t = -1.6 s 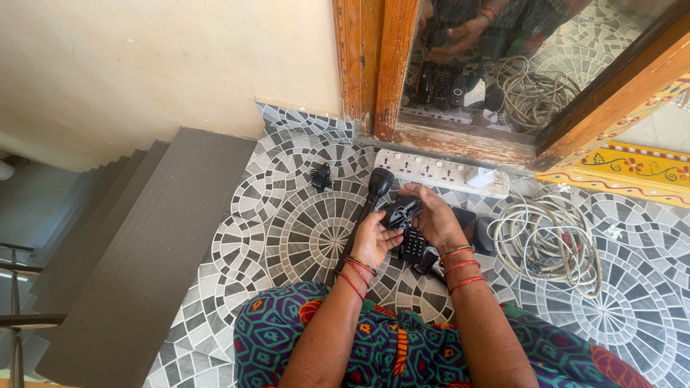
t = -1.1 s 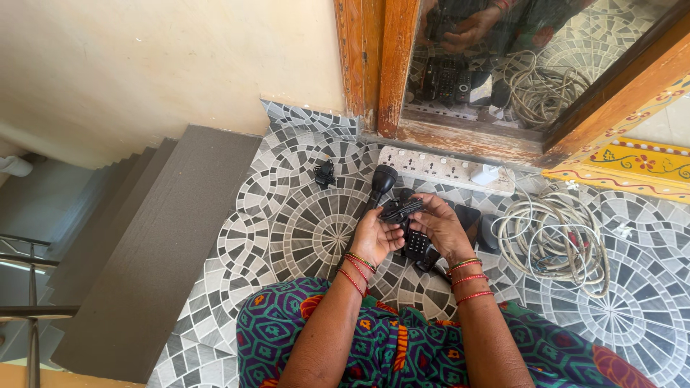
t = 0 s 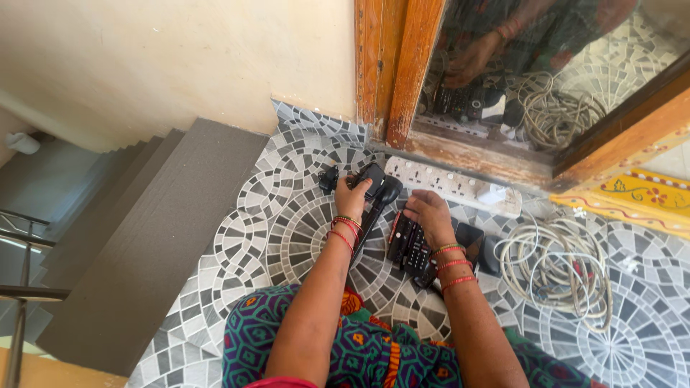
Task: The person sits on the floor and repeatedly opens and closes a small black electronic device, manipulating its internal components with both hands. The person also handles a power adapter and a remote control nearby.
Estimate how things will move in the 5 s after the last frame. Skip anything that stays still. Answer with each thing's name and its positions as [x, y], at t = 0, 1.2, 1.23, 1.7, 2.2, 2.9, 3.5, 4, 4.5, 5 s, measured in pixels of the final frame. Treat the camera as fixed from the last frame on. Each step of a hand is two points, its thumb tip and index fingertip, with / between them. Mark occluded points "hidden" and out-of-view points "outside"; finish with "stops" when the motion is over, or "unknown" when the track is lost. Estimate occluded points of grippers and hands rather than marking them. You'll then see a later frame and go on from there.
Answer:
boxy black power adapter: [369, 178] [369, 164] [369, 164] [375, 166] stops
rounded black charger with thin cord: [328, 179] [328, 179] [328, 179] [332, 178] [354, 186] [412, 262] [428, 258] [446, 273] [451, 261] [471, 257]
left hand: [369, 180]/[358, 178] [373, 175]/[356, 175] [372, 175]/[357, 173] [341, 187]/[326, 174] [355, 185]/[354, 174] [408, 260]/[418, 228] [423, 265]/[424, 240] [420, 262]/[417, 262] [366, 227]/[368, 229] [264, 229]/[273, 222]
right hand: [415, 199]/[412, 193] [404, 218]/[403, 211] [403, 219]/[402, 212] [379, 219]/[377, 211] [385, 227]/[382, 219] [425, 272]/[419, 250] [432, 275]/[441, 251] [441, 276]/[455, 250] [454, 283]/[472, 256] [475, 280]/[492, 252]

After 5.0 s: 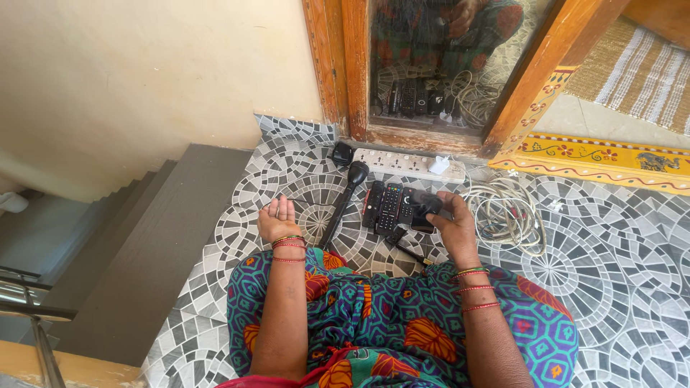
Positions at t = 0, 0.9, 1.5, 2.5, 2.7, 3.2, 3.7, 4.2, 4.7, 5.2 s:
rounded black charger with thin cord: [425, 203] [408, 218] [432, 205] [410, 191] [393, 198] [417, 184] [425, 178] [448, 162] [403, 167] [431, 151]
left hand: [261, 211]/[268, 205] [343, 206]/[348, 209] [260, 201]/[263, 203] [394, 231]/[389, 214] [394, 226]/[389, 204] [321, 199]/[331, 200] [249, 161]/[254, 159] [255, 166]/[260, 169] [395, 198]/[385, 171] [364, 219]/[367, 228]
right hand: [429, 218]/[438, 194] [421, 219]/[417, 202] [445, 211]/[448, 193] [419, 204]/[423, 183] [405, 213]/[406, 190] [442, 206]/[443, 178] [451, 188]/[444, 164] [462, 174]/[463, 160] [414, 183]/[422, 162] [450, 156]/[453, 140]

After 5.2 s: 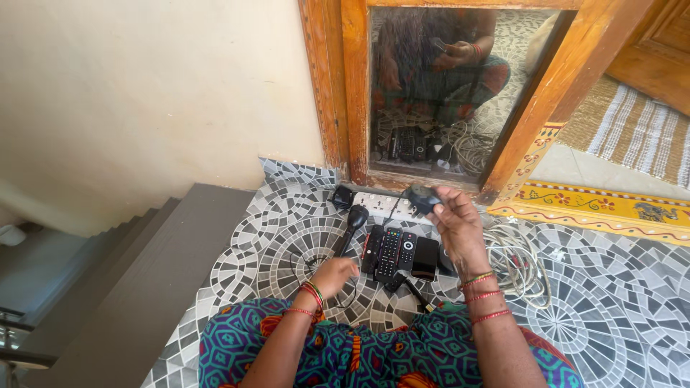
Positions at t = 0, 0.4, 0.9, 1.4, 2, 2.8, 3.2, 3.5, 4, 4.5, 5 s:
rounded black charger with thin cord: [422, 198] [419, 207] [343, 243] [303, 244] [313, 244] [322, 235] [317, 233] [340, 246] [363, 265] [349, 263] [338, 258]
left hand: [355, 264]/[358, 273] [362, 283]/[367, 268] [342, 244]/[350, 227] [284, 228]/[302, 231] [306, 238]/[306, 228] [324, 237]/[320, 219] [327, 237]/[317, 222] [346, 248]/[344, 228] [357, 268]/[368, 246] [334, 264]/[348, 242] [325, 256]/[338, 243]
right hand: [439, 207]/[441, 190] [436, 203]/[431, 189] [356, 247]/[354, 223] [413, 266]/[416, 252] [431, 286]/[433, 289] [351, 269]/[353, 263] [353, 270]/[360, 268] [357, 254]/[364, 250] [368, 241]/[371, 236] [371, 252]/[370, 247] [360, 259]/[361, 256]

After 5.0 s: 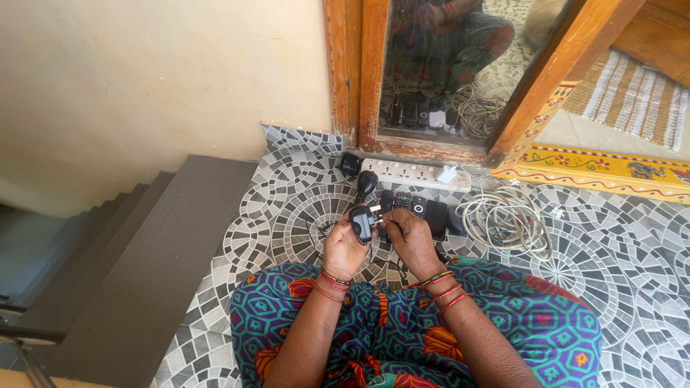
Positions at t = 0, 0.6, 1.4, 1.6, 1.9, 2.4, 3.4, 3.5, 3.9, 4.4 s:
rounded black charger with thin cord: [362, 223] [336, 226] [348, 226] [358, 222] [367, 216] [347, 208] [361, 213] [368, 215] [393, 234] [401, 239]
left hand: [348, 223]/[360, 209] [307, 210]/[335, 208] [321, 207]/[342, 206] [338, 207]/[352, 201] [372, 223]/[363, 197] [353, 212]/[339, 190] [365, 216]/[361, 194] [374, 224]/[368, 199] [390, 246]/[392, 213] [398, 253]/[397, 225]
right hand: [386, 223]/[387, 220] [352, 232]/[351, 227] [356, 247]/[361, 232] [364, 241]/[372, 240] [378, 234]/[384, 237] [376, 239]/[377, 242] [388, 255]/[394, 253] [388, 250]/[390, 248] [396, 217]/[399, 215] [406, 222]/[407, 221]

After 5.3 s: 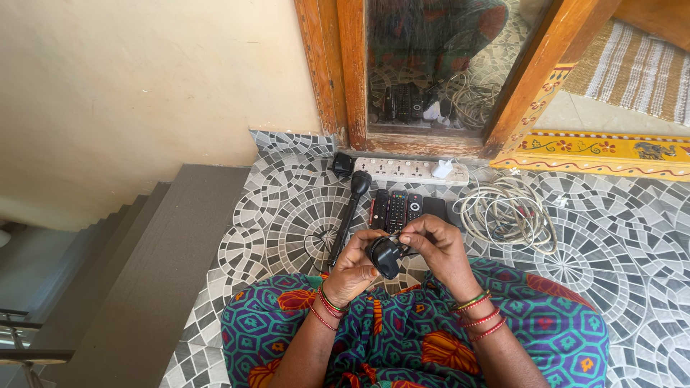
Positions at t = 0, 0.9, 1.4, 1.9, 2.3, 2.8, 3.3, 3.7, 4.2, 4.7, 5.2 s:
rounded black charger with thin cord: [385, 255] [371, 237] [379, 240] [350, 229] [369, 238] [355, 236] [366, 237] [361, 244] [366, 246] [352, 234] [353, 237]
left hand: [378, 271]/[379, 234] [359, 244]/[372, 220] [372, 249]/[373, 223] [342, 237]/[343, 218] [365, 244]/[362, 211] [345, 231]/[353, 218] [362, 237]/[364, 217] [350, 233]/[365, 222] [378, 256]/[375, 234] [345, 235]/[354, 220] [340, 230]/[352, 224]
right hand: [403, 237]/[405, 236] [382, 258]/[395, 238] [398, 234]/[394, 239] [425, 234]/[423, 234] [400, 263]/[406, 223] [361, 274]/[378, 251] [394, 244]/[399, 238] [419, 230]/[422, 230] [433, 230]/[438, 231] [407, 246]/[414, 246] [389, 256]/[393, 254]

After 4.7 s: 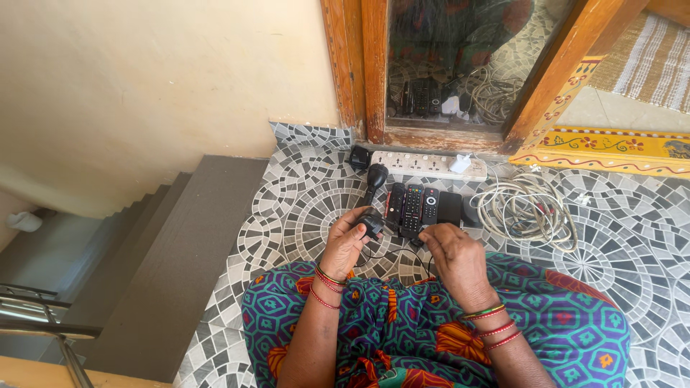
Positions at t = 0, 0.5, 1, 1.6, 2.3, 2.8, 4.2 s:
rounded black charger with thin cord: [369, 223] [370, 226] [378, 233] [389, 231] [384, 223] [357, 219] [402, 250]
left hand: [362, 225]/[371, 210] [357, 220]/[368, 215] [361, 229]/[382, 220] [381, 232]/[388, 223] [383, 228]/[377, 209] [362, 219]/[351, 208] [389, 255]/[403, 235]
right hand: [424, 236]/[431, 237] [405, 246]/[409, 244] [397, 261]/[397, 231] [401, 252]/[408, 233] [405, 242]/[404, 235] [391, 263]/[396, 264] [428, 232]/[427, 227]

